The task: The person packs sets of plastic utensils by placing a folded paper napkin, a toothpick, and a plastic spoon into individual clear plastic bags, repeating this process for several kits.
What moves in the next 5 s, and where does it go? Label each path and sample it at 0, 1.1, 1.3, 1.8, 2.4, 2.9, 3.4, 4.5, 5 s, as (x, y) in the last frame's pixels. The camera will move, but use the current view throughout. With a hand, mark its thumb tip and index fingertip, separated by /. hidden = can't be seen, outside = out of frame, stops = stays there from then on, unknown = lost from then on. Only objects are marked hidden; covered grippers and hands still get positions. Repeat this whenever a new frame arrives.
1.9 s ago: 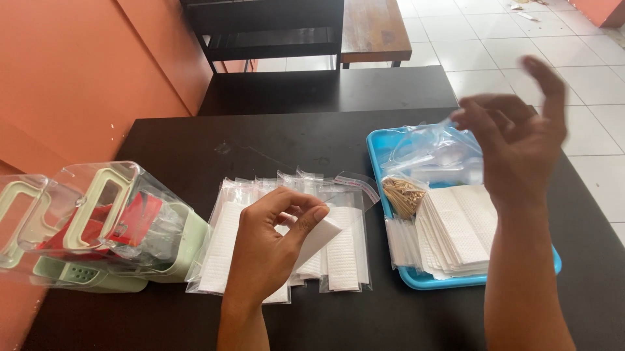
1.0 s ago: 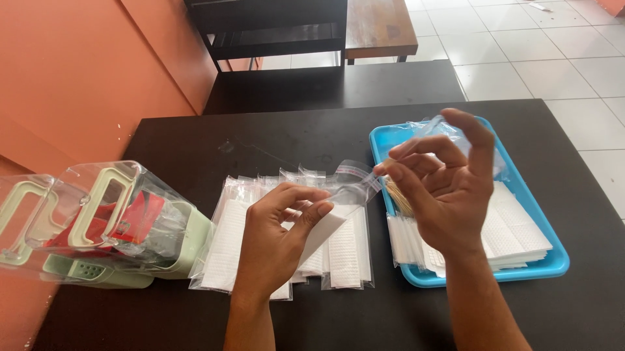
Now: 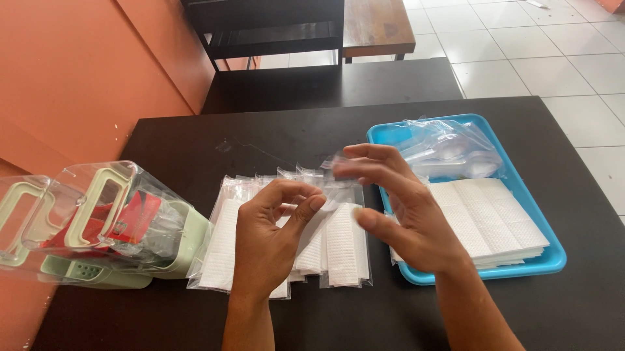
clear plastic bag with folded napkin: (315, 218) (300, 211) (297, 206) (337, 204) (306, 228) (296, 233) (300, 221) stops
white paper napkin: (491, 216) (491, 216) (491, 216) (491, 216) (491, 216) (491, 216) (491, 216) (491, 216) (481, 208)
left hand: (322, 195)/(321, 198) (303, 191)/(292, 175) (293, 182)/(291, 179) (275, 238)/(266, 219) (260, 215)/(247, 200) (259, 214)/(241, 208) (272, 237)/(257, 208) (326, 235)/(310, 198) (330, 219)/(317, 193)
right hand: (353, 211)/(334, 175) (320, 250)/(328, 228) (318, 226)/(321, 232) (342, 208)/(340, 184) (314, 238)/(310, 211) (303, 244)/(300, 219) (310, 256)/(316, 208) (457, 221)/(469, 205) (456, 212)/(452, 202)

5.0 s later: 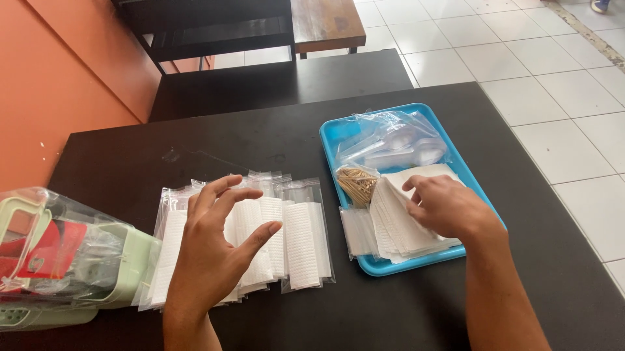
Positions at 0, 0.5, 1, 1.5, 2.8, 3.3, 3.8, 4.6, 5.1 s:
white paper napkin: (422, 197) (425, 202) (368, 203) (320, 210) (322, 223) (329, 219) (345, 243) (428, 182) (398, 191)
left hand: (276, 225)/(262, 199) (279, 226)/(265, 200) (345, 224)/(340, 199) (319, 209)/(319, 185) (267, 220)/(290, 210) (307, 223)/(300, 211) (342, 240)/(349, 234) (374, 239)/(349, 245) (364, 235)/(351, 247)
right hand: (406, 201)/(403, 191) (414, 190)/(417, 175) (387, 207)/(393, 161) (344, 230)/(349, 181) (398, 206)/(376, 197) (372, 197)/(390, 156) (368, 216)/(366, 155) (422, 164)/(432, 135) (378, 208)/(381, 185)

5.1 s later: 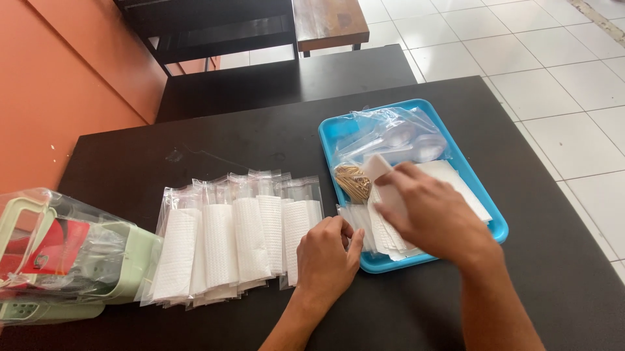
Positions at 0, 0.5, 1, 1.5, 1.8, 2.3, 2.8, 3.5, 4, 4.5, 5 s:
white paper napkin: (387, 187) (387, 186) (388, 184) (390, 181) (392, 174) (332, 255) (362, 232) (355, 241) (355, 241) (370, 211) (353, 211)
clear plastic bag: (355, 222) (355, 224) (353, 221) (348, 218) (306, 195) (290, 180) (352, 214) (331, 234) (333, 229) (308, 198) (329, 215)
left hand: (361, 232)/(349, 243) (358, 231)/(353, 243) (354, 227)/(350, 232) (339, 210)/(339, 218) (279, 202)/(286, 209) (250, 237)/(245, 239) (290, 211)/(301, 206) (322, 219)/(313, 219) (319, 220)/(318, 204) (310, 212)/(295, 223) (339, 222)/(320, 235)
right hand: (373, 204)/(377, 181) (355, 225)/(391, 188) (353, 226)/(392, 192) (355, 224)/(392, 189) (358, 215)/(396, 182) (365, 205)/(312, 232) (358, 230)/(352, 232) (342, 238)/(331, 228) (339, 241)/(333, 233) (347, 226)/(353, 203) (340, 226)/(334, 210)

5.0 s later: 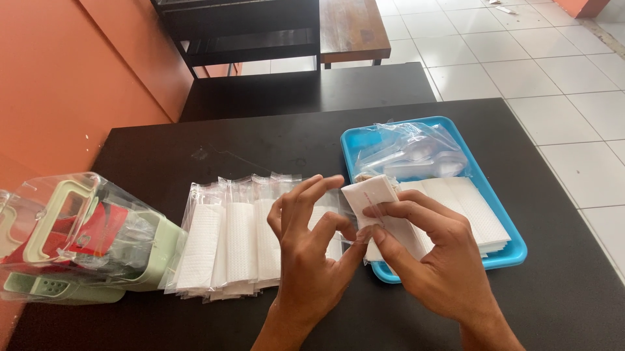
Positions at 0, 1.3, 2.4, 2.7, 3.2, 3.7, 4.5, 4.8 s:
white paper napkin: (385, 216) (470, 175) (420, 182) (411, 198) (365, 233) (333, 242) (324, 252) (314, 234)
clear plastic bag: (359, 219) (339, 233) (337, 245) (332, 245) (333, 246) (331, 244) (329, 248) (319, 230)
left hand: (369, 226)/(350, 238) (339, 215)/(339, 216) (351, 229)/(352, 221) (346, 226)/(346, 220) (352, 232)/(352, 222) (351, 232)/(351, 223) (339, 227)/(332, 219) (314, 215)/(311, 214)
right hand: (372, 230)/(365, 215) (438, 202)/(468, 146) (384, 261)/(407, 204) (425, 214)/(478, 168) (384, 251)/(406, 211) (351, 289)/(353, 229) (353, 250)/(346, 236) (425, 194)/(423, 164)

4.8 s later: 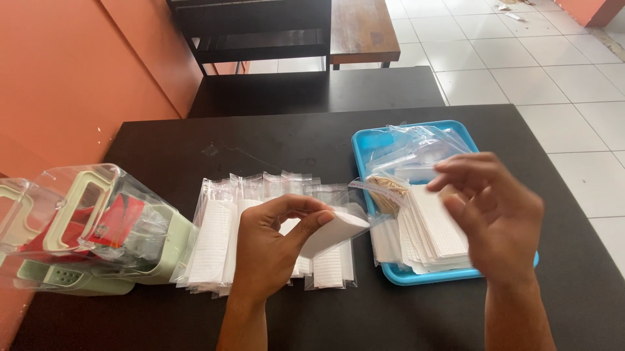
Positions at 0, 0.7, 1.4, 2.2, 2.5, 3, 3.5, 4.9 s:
white paper napkin: (330, 232) (335, 238) (334, 238) (334, 241) (336, 241) (338, 243) (330, 236) (319, 227)
clear plastic bag: (335, 228) (341, 233) (339, 233) (338, 235) (341, 235) (343, 236) (334, 229) (323, 220)
wooden toothpick: hidden hidden (377, 180) (450, 194) (405, 209) (378, 218) hidden hidden
left hand: (331, 214)/(327, 212) (331, 218)/(337, 211) (335, 222)/(336, 218) (333, 219)/(335, 211) (334, 220)/(339, 213) (334, 217)/(341, 215) (324, 212)/(326, 214) (314, 205)/(316, 208)
right hand: (446, 196)/(443, 167) (390, 189)/(385, 183) (377, 177)/(376, 173) (496, 183)/(493, 183) (435, 208)/(445, 196) (394, 220)/(407, 205) (454, 183)/(440, 169) (380, 152)/(380, 149)

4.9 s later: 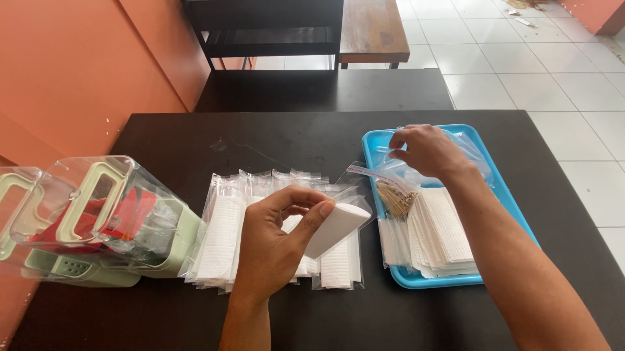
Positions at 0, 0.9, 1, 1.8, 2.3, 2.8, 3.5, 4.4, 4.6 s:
white paper napkin: (333, 227) (338, 237) (343, 241) (341, 237) (333, 230) (304, 233) (231, 239) (250, 243) (250, 243)
clear plastic bag: (337, 219) (342, 230) (347, 234) (346, 229) (339, 221) (308, 216) (230, 231) (250, 238) (250, 238)
clear plastic spoon: hidden (509, 197) (508, 200) (414, 201) (359, 203) (331, 182) hidden hidden hidden
left hand: (328, 204)/(330, 207) (340, 213)/(344, 212) (346, 220)/(351, 213) (347, 217)/(351, 211) (336, 208)/(341, 203) (299, 189)/(290, 194) (220, 197)/(217, 195) (256, 222)/(246, 211) (266, 219)/(256, 208)
right hand: (391, 153)/(390, 150) (602, 172)/(573, 189) (597, 174)/(564, 203) (411, 214)/(476, 184) (427, 236)/(375, 202) (448, 232)/(413, 158) (418, 205)/(446, 146) (440, 233)/(453, 210) (441, 232)/(456, 209)

